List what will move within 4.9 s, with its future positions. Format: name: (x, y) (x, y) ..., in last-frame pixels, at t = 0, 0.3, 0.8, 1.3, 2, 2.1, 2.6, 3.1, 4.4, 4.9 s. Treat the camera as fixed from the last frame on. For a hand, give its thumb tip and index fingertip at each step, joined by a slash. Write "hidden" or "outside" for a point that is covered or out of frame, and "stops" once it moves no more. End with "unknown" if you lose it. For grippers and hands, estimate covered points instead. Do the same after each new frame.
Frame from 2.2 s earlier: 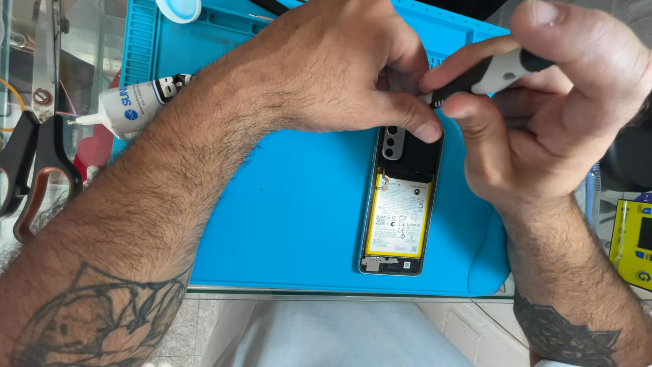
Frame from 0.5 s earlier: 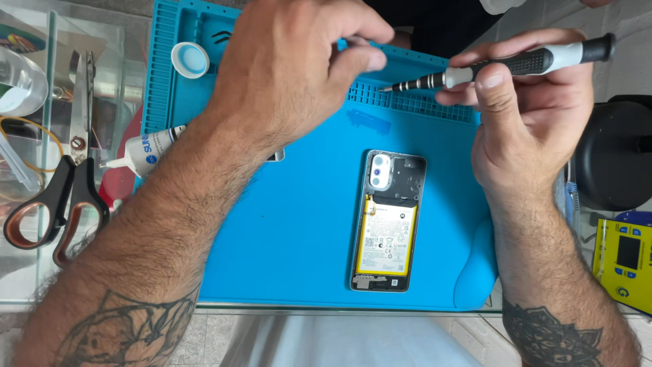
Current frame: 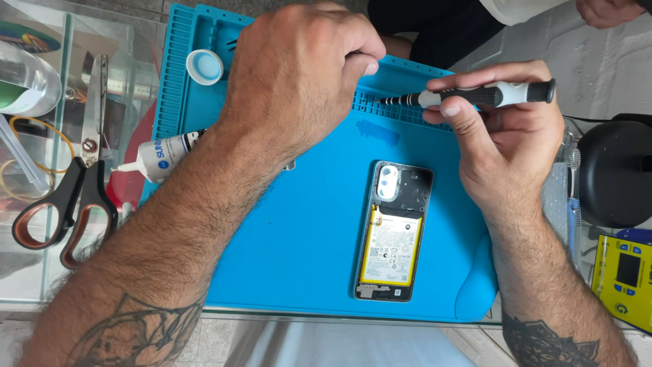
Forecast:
black and grey precision screwdriver: (469, 97) (462, 96) (519, 76) (526, 74) (555, 83) (574, 88) (516, 176) (532, 183) outside (620, 146)
left hand: (378, 55)/(374, 56) (382, 59)/(377, 66) (395, 99)/(423, 58) (426, 95)/(432, 66) (434, 80)/(431, 71) (441, 82)/(440, 71) (478, 137)/(465, 127) (486, 135)/(483, 123) (459, 113)/(467, 115) (458, 105)/(468, 103)
right hand: (444, 95)/(465, 82) (442, 93)/(466, 81) (550, 68)/(536, 56) (567, 59)/(533, 58) (598, 70)/(576, 61) (608, 79)/(594, 70) (459, 121)/(480, 126) (487, 130)/(492, 128) outside/(641, 96) (591, 141)/(582, 111)

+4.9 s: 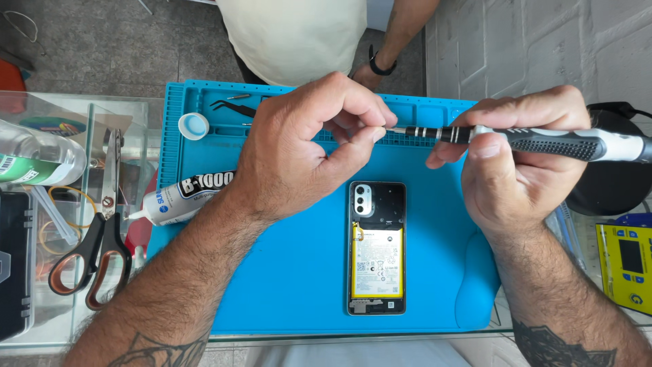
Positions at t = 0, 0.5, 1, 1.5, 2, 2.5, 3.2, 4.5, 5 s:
black and grey precision screwdriver: (520, 139) (523, 141) (522, 141) (479, 187) (440, 179) (434, 183) (433, 185) (386, 189) (395, 182)
left hand: (375, 127)/(376, 124) (373, 129)/(375, 131) (388, 145)/(380, 137) (405, 214)/(394, 194) (387, 217)/(378, 194) (379, 222)/(379, 191) (376, 223)/(379, 194) (384, 214)/(353, 192) (384, 221)/(370, 192)
right hand: (487, 139)/(490, 115) (487, 139)/(489, 117) (494, 142)/(496, 118) (410, 188)/(426, 171) (430, 197)/(434, 149) (405, 204)/(419, 166) (395, 204)/(420, 168) (388, 195)/(384, 150) (367, 203)/(401, 162)

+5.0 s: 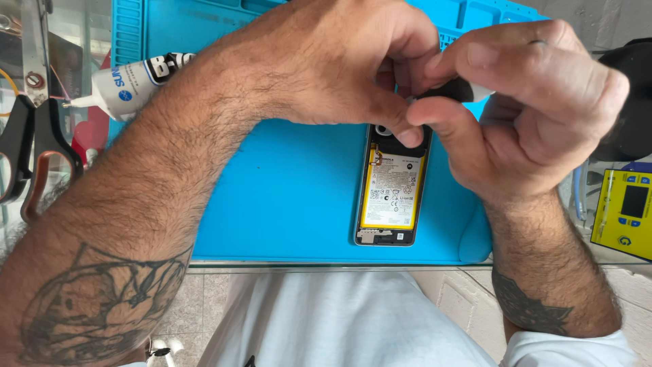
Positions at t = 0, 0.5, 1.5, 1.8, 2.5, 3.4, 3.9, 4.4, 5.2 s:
black and grey precision screwdriver: (456, 92) (466, 96) (458, 101) (454, 98) (461, 92) (454, 101) (468, 95) (433, 131) (549, 31)
left hand: (419, 146)/(409, 108) (416, 165)/(405, 114) (432, 154)/(393, 116) (421, 153)/(383, 105) (423, 149)/(379, 109) (427, 141)/(370, 121) (423, 146)/(386, 122) (407, 156)/(390, 130) (451, 30)/outside
right hand: (414, 118)/(467, 65) (424, 126)/(478, 54) (406, 120)/(469, 74) (432, 114)/(460, 54) (449, 103)/(512, 14) (398, 139)/(471, 60) (413, 124)/(483, 48) (404, 143)/(437, 123) (553, 37)/(563, 3)

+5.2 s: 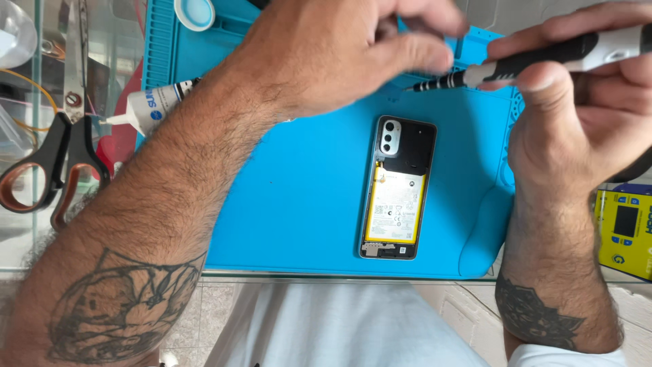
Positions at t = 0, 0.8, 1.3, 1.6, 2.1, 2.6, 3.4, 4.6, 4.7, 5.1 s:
black and grey precision screwdriver: (535, 61) (473, 42) (532, 17) (539, 15) (543, 17) (580, 27) (591, 41) (512, 161) (506, 156) (490, 150)
right hand: (537, 67)/(548, 36) (457, 38)/(490, 22) outside outside outside (632, 20)/(630, 5) (614, 56)/(637, 25) (464, 173)/(506, 145) (468, 169)/(504, 138) (470, 168)/(496, 135)

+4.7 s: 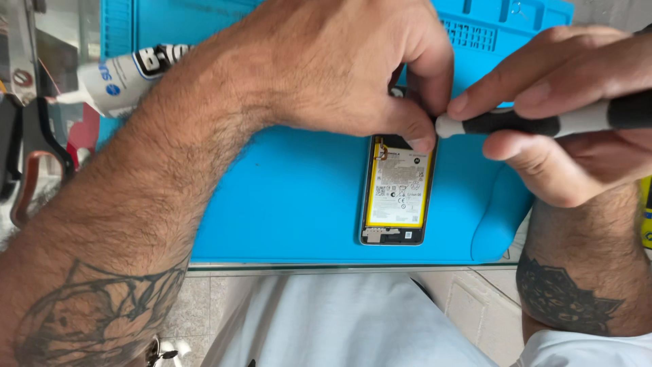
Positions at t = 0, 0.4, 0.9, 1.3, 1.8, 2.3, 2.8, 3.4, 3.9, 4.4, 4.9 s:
black and grey precision screwdriver: (535, 121) (514, 116) (511, 118) (508, 122) (500, 110) (455, 99) (439, 121) (447, 132) (474, 107) (454, 124) (463, 100)
left hand: (430, 145)/(437, 117) (423, 150)/(428, 114) (421, 151)/(425, 111) (415, 152)/(420, 116) (406, 143)/(421, 116) (401, 137)/(390, 109) (404, 122)/(401, 134) (406, 151)/(408, 123) (408, 146)/(411, 124) (407, 170)/(406, 107) (401, 138)/(400, 127)
right hand: (487, 141)/(533, 99) (489, 139)/(521, 97) (473, 143)/(508, 99) (462, 145)/(497, 104) (431, 138)/(489, 82) (439, 119)/(481, 88) (449, 116)/(447, 97) (395, 155)/(450, 97) (461, 159)/(457, 54) (504, 132)/(455, 89) (480, 122)/(471, 43)

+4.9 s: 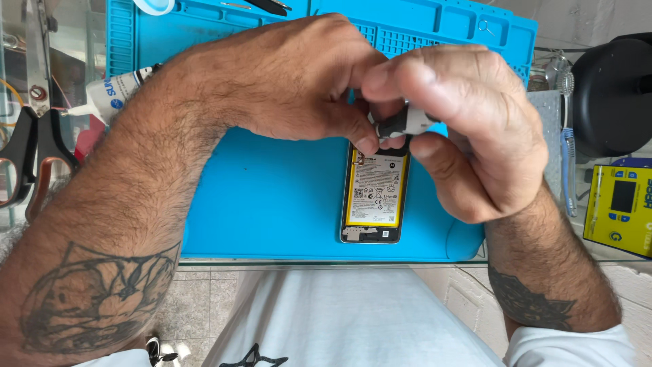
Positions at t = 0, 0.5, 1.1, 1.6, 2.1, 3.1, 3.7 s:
black and grey precision screwdriver: (410, 121) (395, 141) (387, 151) hidden hidden (389, 154) (409, 158)
left hand: (373, 149)/(372, 139) (383, 148)/(375, 145) (378, 186)/(377, 131) (393, 170)/(381, 136) (387, 151)/(391, 152) (384, 156)/(378, 148) (381, 167)/(381, 145)
right hand: (426, 139)/(410, 78) (429, 142)/(409, 132) (394, 171)/(411, 151) (371, 160)/(408, 128) (364, 170)/(394, 138) (373, 155)/(384, 133) (391, 190)/(385, 121)

